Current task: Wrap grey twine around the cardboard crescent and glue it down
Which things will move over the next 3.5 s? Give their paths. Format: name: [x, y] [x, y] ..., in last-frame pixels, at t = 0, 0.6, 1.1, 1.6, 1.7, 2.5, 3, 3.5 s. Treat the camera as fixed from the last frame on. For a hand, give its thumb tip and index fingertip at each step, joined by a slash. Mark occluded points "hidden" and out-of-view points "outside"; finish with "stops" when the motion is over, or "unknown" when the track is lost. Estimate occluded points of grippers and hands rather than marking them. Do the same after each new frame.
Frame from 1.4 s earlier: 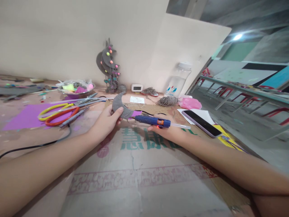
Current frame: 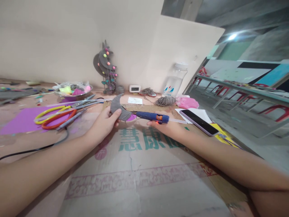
twine-wrapped cardboard crescent: [120, 111] [121, 111] [124, 113] [122, 113] [122, 113] [128, 116] stops
blue hot glue gun: [153, 117] [165, 101] [149, 92] [145, 95] stops
left hand: [123, 110]/[122, 114] [123, 109]/[121, 114] [125, 110]/[125, 115] [124, 109]/[123, 114] [124, 109]/[123, 113] [133, 126]/[128, 117] [134, 126]/[127, 122] [133, 125]/[127, 122]
right hand: [147, 122]/[154, 123] [160, 103]/[156, 112] [147, 97]/[150, 98] [148, 102]/[151, 98] [149, 103]/[151, 99] [137, 127]/[135, 128] [142, 117]/[139, 118] [142, 123]/[140, 126]

